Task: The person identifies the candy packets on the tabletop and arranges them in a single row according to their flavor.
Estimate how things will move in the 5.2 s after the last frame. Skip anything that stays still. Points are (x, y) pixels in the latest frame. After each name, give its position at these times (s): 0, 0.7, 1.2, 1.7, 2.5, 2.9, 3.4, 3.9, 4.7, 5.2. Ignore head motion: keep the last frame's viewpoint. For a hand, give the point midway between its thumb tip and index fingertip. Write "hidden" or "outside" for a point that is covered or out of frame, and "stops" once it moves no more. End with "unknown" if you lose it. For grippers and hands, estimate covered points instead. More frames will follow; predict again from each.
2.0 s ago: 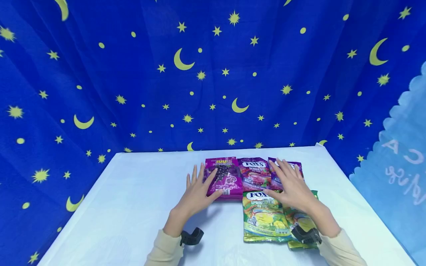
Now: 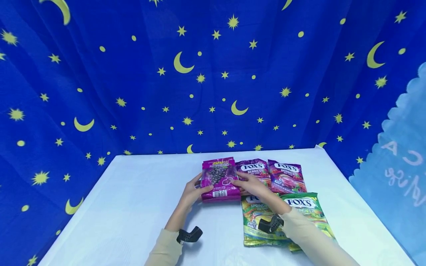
stack of magenta grape candy packets: (220, 180) (206, 178) (188, 177) (177, 175) (169, 177) stops
left hand: (205, 179) (191, 179) (173, 177) (161, 176) (152, 175) (150, 178) (150, 177) (152, 171) (202, 193) (219, 202)
right hand: (232, 177) (221, 179) (203, 179) (190, 179) (181, 180) (180, 181) (180, 182) (188, 181) (228, 190) (250, 196)

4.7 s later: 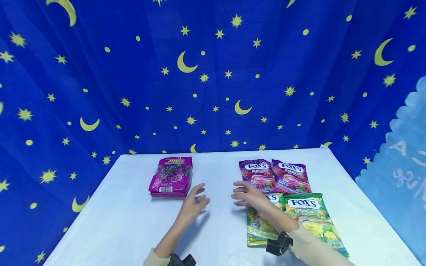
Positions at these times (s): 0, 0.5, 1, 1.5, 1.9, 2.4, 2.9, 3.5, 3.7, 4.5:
green Fox's Spring Tea packets: (268, 220) (268, 220) (268, 220) (268, 220) (268, 220) (267, 221) (264, 223) (249, 216) (242, 210) (221, 187)
left hand: (205, 192) (223, 202) (235, 211) (244, 215) (246, 217) (247, 218) (245, 217) (231, 209) (226, 204) (206, 185)
right hand: (231, 190) (253, 196) (283, 200) (286, 209) (284, 214) (282, 214) (277, 214) (263, 210) (256, 204) (233, 183)

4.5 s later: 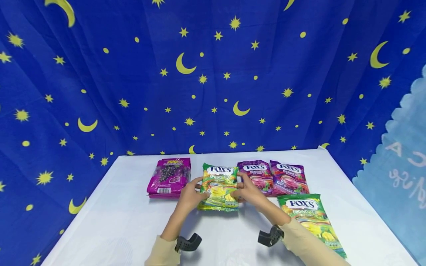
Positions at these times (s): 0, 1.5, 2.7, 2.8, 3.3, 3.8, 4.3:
green Fox's Spring Tea packets: (220, 188) (206, 180) stops
left hand: (204, 186) (191, 181) (193, 182) (193, 183) (197, 182) (211, 181) (237, 195)
right hand: (232, 184) (217, 177) (217, 179) (217, 179) (217, 179) (222, 181) (244, 186)

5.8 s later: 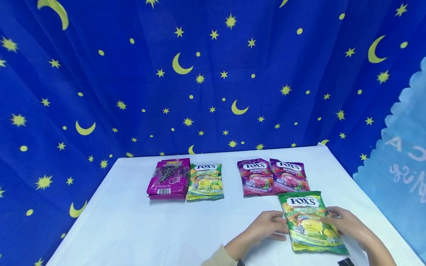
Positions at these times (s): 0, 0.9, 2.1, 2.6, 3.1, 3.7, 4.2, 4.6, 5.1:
green Fox's Spring Tea packets: (311, 222) (304, 230) (248, 190) (233, 178) (231, 178) (236, 178) stops
purple Fox's Berries packets: (256, 177) (256, 177) (256, 177) (256, 177) (256, 177) (265, 175) stops
purple Fox's Berries packets: (290, 177) (290, 177) (290, 177) (290, 177) (290, 177) (297, 178) (301, 178) stops
left hand: (285, 222) (284, 226) (229, 185) (216, 175) (214, 175) (219, 177) (218, 177) (218, 177) (221, 175)

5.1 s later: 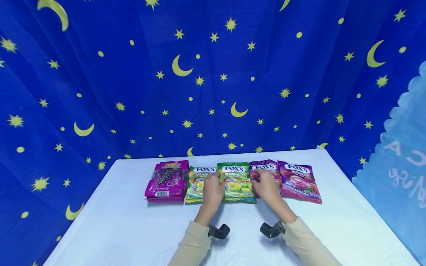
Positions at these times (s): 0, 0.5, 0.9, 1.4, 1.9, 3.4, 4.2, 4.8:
purple Fox's Berries packets: (266, 178) (266, 178) (266, 179) (267, 179) (268, 180) (265, 188) (261, 188) (258, 189)
left hand: (220, 178) (250, 177) (256, 175) (256, 175) (251, 175) (245, 184) (241, 181) (239, 182)
right hand: (253, 176) (273, 174) (278, 174) (280, 178) (280, 179) (276, 184) stops

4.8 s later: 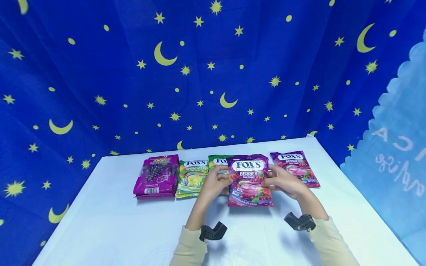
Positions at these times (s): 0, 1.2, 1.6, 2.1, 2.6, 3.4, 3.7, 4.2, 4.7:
purple Fox's Berries packets: (250, 180) (248, 183) (253, 182) (258, 177) stops
left hand: (230, 175) (228, 179) (233, 178) (239, 174) (241, 172) (241, 173) (242, 177) (242, 176) (242, 173)
right hand: (264, 174) (259, 177) (267, 173) (268, 172) stops

